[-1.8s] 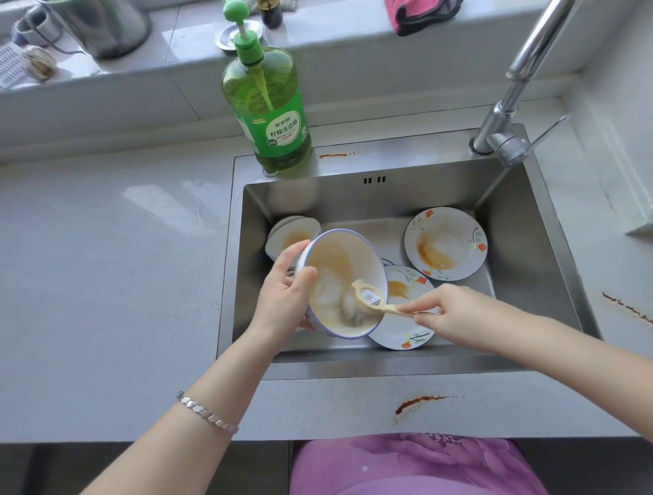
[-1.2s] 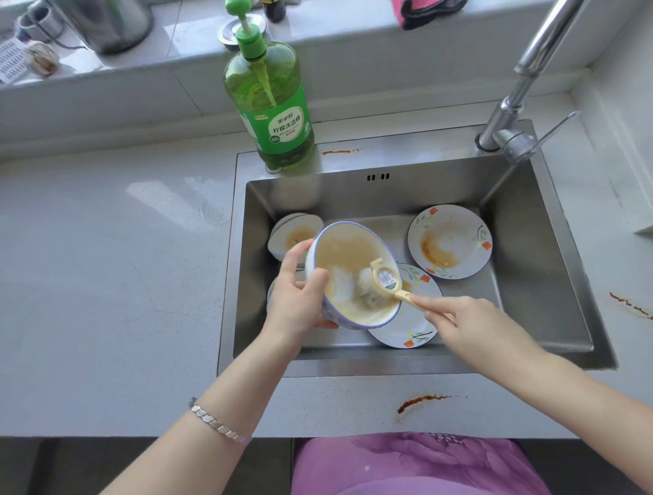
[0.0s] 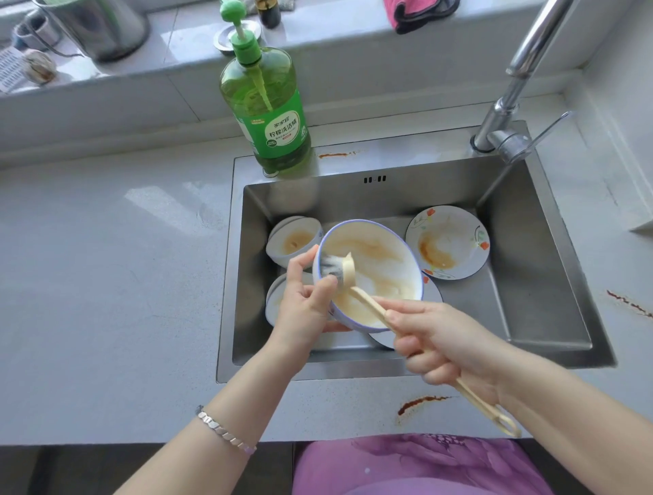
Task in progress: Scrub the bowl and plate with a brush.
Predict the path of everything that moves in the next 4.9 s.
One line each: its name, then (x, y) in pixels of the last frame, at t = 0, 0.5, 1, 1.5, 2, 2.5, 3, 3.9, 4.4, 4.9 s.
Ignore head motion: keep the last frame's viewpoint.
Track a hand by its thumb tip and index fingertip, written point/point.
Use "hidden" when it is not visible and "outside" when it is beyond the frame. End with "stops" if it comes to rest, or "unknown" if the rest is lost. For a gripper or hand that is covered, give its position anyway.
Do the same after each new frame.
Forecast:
white bowl with blue rim: (368, 276) (362, 283) (362, 294) (336, 271) (378, 291) (377, 270) (359, 285) (335, 279) (329, 243) (326, 237)
long-handled beige dish brush: (393, 322) (411, 290) (409, 296) (426, 275) (443, 285) (440, 278) (438, 275) (417, 274) (427, 278) (420, 287)
left hand: (333, 279)/(329, 250) (329, 284)/(329, 250) (330, 289)/(334, 256) (297, 274)/(296, 251) (337, 284)/(346, 263) (377, 305)/(381, 297) (357, 302)/(353, 278) (337, 299)/(332, 271) (317, 252)/(310, 233) (323, 229)/(318, 224)
right hand: (384, 309)/(363, 297) (412, 296)/(388, 277) (416, 304)/(382, 293) (430, 291)/(413, 262) (411, 282)/(416, 246) (414, 248)/(418, 235) (443, 283)/(415, 258) (422, 285)/(391, 265) (430, 276)/(413, 258) (421, 306)/(402, 274)

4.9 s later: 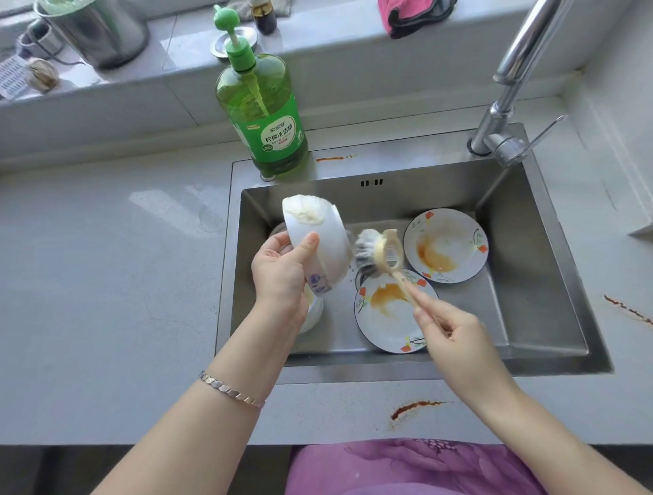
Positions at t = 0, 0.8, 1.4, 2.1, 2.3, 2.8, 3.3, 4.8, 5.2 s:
white bowl with blue rim: (317, 243) (325, 253) (306, 220) (323, 229) (332, 257) (327, 277) (330, 281) (324, 256) (358, 237)
long-handled beige dish brush: (410, 293) (382, 261) (381, 290) (419, 306) (427, 316) (404, 284) (404, 301) (404, 313) (465, 279)
left hand: (315, 235)/(309, 230) (318, 237)/(313, 235) (306, 217)/(299, 212) (303, 227)/(305, 220) (300, 245)/(305, 239) (314, 272)/(311, 265) (310, 272)/(309, 264) (308, 245)/(306, 239) (359, 246)/(361, 243)
right hand: (411, 312)/(391, 279) (388, 276)/(362, 244) (384, 301)/(366, 266) (410, 294)/(398, 270) (420, 307)/(403, 285) (405, 282)/(389, 255) (409, 302)/(386, 274) (407, 311)/(388, 292) (469, 281)/(450, 263)

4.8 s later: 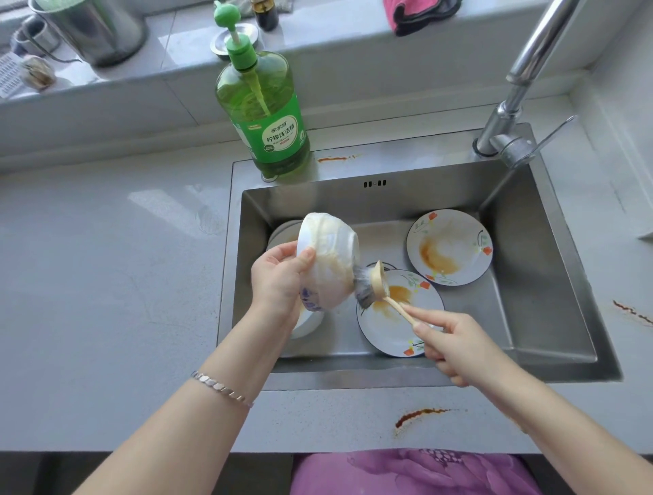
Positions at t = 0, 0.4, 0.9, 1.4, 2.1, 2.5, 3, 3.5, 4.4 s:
white bowl with blue rim: (329, 261) (361, 240) (356, 237) (354, 240) (354, 240) (354, 240) hidden hidden hidden
long-handled beige dish brush: (410, 320) (471, 284) (452, 294) (455, 298) (468, 308) (514, 277) (465, 243) (417, 311) (413, 262)
white floral plate with blue rim: (399, 314) (399, 314) (399, 314) (399, 314) (400, 312) (418, 281) (378, 296) (353, 292) (356, 286)
left hand: (312, 249)/(309, 243) (363, 248)/(365, 246) (357, 259)/(358, 259) (368, 289)/(367, 283) (364, 323)/(366, 300) (375, 312)/(371, 272) (344, 354)/(335, 269) (329, 343)/(311, 261) (325, 347)/(305, 258)
right hand: (413, 318)/(394, 298) (476, 286)/(457, 268) (453, 296)/(437, 279) (455, 303)/(440, 284) (472, 311)/(458, 294) (487, 279)/(496, 245) (474, 254)/(448, 228) (430, 313)/(388, 295) (425, 272)/(386, 248)

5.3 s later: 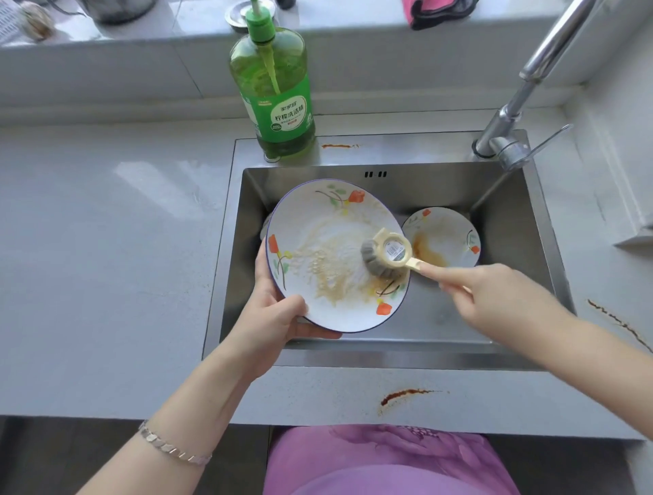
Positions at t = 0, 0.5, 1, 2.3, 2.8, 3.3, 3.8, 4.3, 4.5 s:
long-handled beige dish brush: (426, 269) (381, 299) (395, 265) (378, 315) (429, 296) (450, 292) (431, 307) (403, 305) (391, 319)
white floral plate with blue rim: (338, 256) (346, 261) (349, 267) (353, 259) (335, 267) (367, 278) (367, 244) (339, 250) (341, 249)
left hand: (311, 312)/(295, 228) (307, 298)/(295, 230) (304, 301)/(288, 230) (304, 295)/(283, 221) (286, 305)/(281, 223) (298, 267)/(319, 220) (348, 303)/(344, 250) (311, 310)/(298, 253) (312, 306)/(293, 242)
right hand: (443, 280)/(401, 258) (393, 307)/(352, 281) (410, 274)/(371, 253) (390, 325)/(349, 316) (439, 305)/(409, 292) (414, 278)/(407, 258) (411, 267)/(407, 255) (417, 307)/(378, 286) (405, 326)/(364, 299)

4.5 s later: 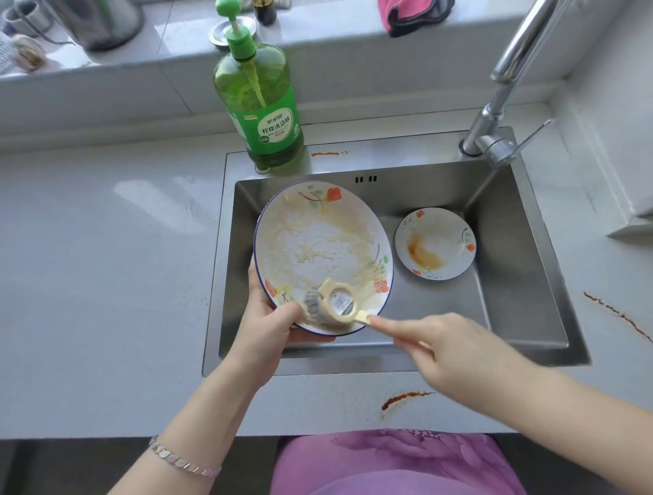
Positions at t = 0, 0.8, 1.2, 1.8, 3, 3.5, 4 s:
long-handled beige dish brush: (381, 324) (391, 324) (428, 262) (438, 284) (448, 263) (454, 269) (408, 284)
white floral plate with blue rim: (323, 258) (330, 260) (348, 295) (345, 280) (375, 269) (382, 293) (336, 290)
left hand: (304, 314)/(282, 252) (300, 303)/(280, 226) (307, 330)/(308, 245) (305, 321)/(300, 259) (370, 284)/(349, 285) (369, 303)/(341, 277) (337, 285)/(309, 274)
right hand: (395, 330)/(353, 305) (405, 327)/(366, 312) (437, 263)/(398, 240) (415, 273)/(420, 244) (400, 281)/(431, 223) (414, 305)/(431, 229) (412, 295)/(391, 265)

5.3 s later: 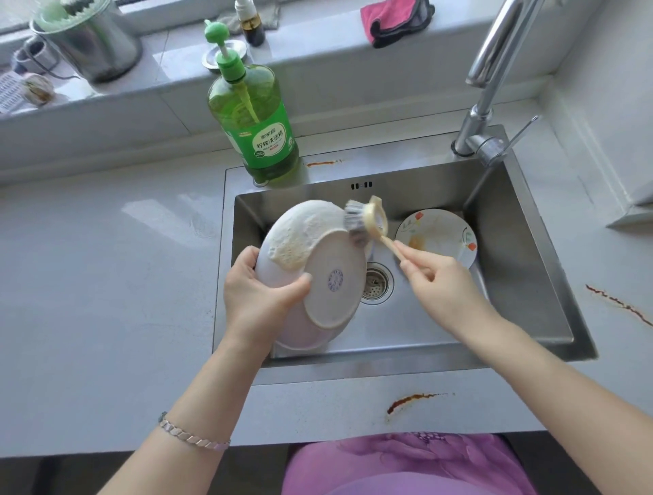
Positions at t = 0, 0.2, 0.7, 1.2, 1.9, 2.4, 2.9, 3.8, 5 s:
long-handled beige dish brush: (401, 256) (427, 272) (444, 265) (437, 254) (398, 262) (393, 251) (409, 278) (384, 295) (389, 274)
white floral plate with blue rim: (313, 275) (322, 249) (360, 281) (341, 306) (313, 301) (313, 290) (308, 260) (281, 240) (306, 290)
left hand: (312, 275)/(284, 265) (321, 265)/(286, 249) (343, 272)/(316, 232) (330, 297)/(307, 240) (315, 290)/(294, 237) (315, 278)/(291, 225) (293, 243)/(250, 217) (268, 234)/(208, 228) (292, 274)/(264, 229)
right hand: (402, 259)/(387, 235) (394, 265)/(408, 237) (409, 280)/(418, 228) (430, 255)/(419, 227) (398, 260)/(369, 243) (397, 255)/(368, 234) (418, 288)/(399, 265) (385, 300)/(360, 275) (393, 278)/(368, 250)

